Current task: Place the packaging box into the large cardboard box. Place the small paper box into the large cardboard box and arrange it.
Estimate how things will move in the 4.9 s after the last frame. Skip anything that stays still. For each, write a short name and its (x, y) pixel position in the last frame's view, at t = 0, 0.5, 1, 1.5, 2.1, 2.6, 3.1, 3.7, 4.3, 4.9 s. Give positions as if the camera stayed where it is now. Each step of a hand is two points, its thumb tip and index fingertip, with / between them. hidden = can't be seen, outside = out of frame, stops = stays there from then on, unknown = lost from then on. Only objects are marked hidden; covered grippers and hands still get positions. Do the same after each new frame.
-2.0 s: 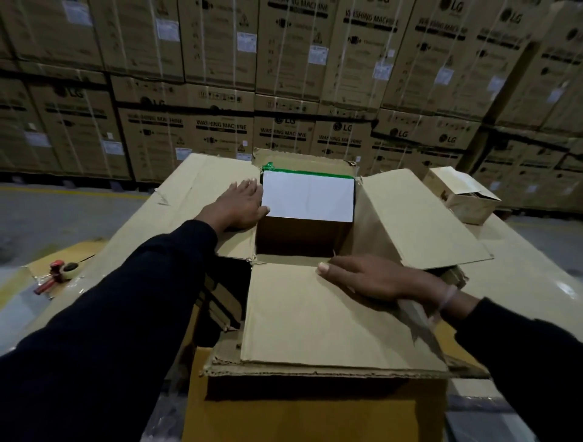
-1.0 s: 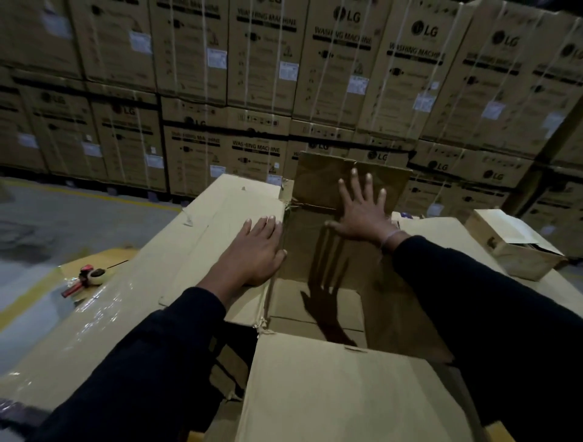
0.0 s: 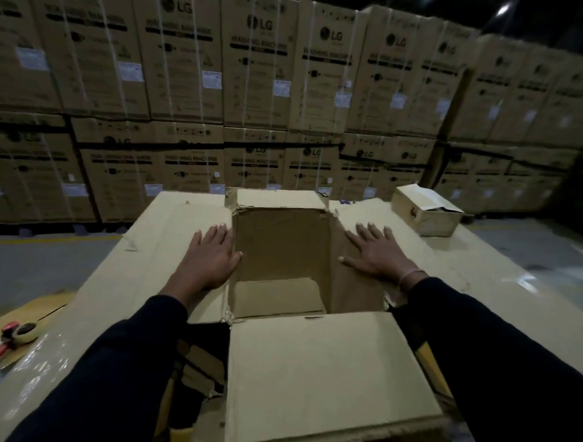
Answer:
medium brown cardboard box with open flaps: (284, 287) (312, 285) (310, 299) stops
small cardboard box with white-patched top: (426, 211) (426, 211) (426, 211) (426, 211) (426, 211) (426, 211) (430, 210) (437, 217) (467, 245) (539, 313)
left hand: (240, 249)/(230, 225) (280, 254)/(262, 228) (515, 269)/(493, 232) (527, 290)/(504, 264) (471, 256)/(454, 242) (450, 230)/(437, 219) (434, 204)/(420, 199) (441, 213)/(427, 206) (472, 242)/(454, 232) (557, 316)/(521, 297)
right hand: (340, 255)/(347, 227) (389, 267)/(393, 244) (529, 299)/(517, 281) (580, 308)/(575, 294) (519, 264)/(516, 256) (472, 222)/(471, 217) (440, 205)/(442, 200) (449, 212)/(450, 207) (484, 242)/(484, 233) (581, 315)/(562, 294)

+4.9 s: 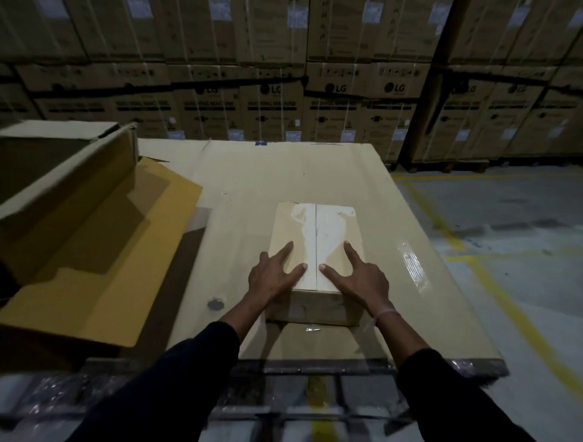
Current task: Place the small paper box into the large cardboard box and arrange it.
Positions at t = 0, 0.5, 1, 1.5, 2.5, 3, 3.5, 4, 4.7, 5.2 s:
small cardboard box with white-patched top: (316, 261) (283, 221) outside outside outside (9, 208) (22, 223) (27, 222) outside (9, 215)
left hand: (305, 263)/(290, 241) (264, 236)/(244, 194) outside outside outside outside outside outside/(2, 196) outside outside
right hand: (322, 263)/(347, 240) (287, 241)/(331, 200) outside outside outside/(11, 154) outside/(40, 191) outside/(49, 210) outside/(60, 212) outside (1, 218)/(26, 215)

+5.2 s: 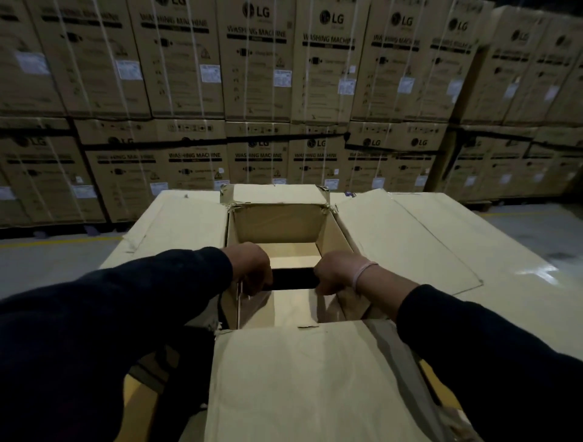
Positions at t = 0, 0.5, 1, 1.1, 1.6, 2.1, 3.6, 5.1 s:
small cardboard box with white-patched top: (291, 283) (288, 273) (287, 270) (286, 270) (284, 270) (282, 270) (284, 271) (289, 271)
left hand: (264, 286)/(255, 288) (246, 238)/(264, 219) (265, 235)/(272, 223) (269, 236)/(274, 224) (279, 243)/(273, 226) (260, 249)/(270, 228) (271, 250)/(277, 233) (268, 229)/(274, 216)
right hand: (320, 287)/(326, 282) (287, 279)/(300, 283) (307, 289)/(326, 297) (307, 284)/(320, 292) (305, 276)/(308, 276) (303, 285)/(310, 283) (291, 277)/(288, 274) (317, 293)/(311, 280)

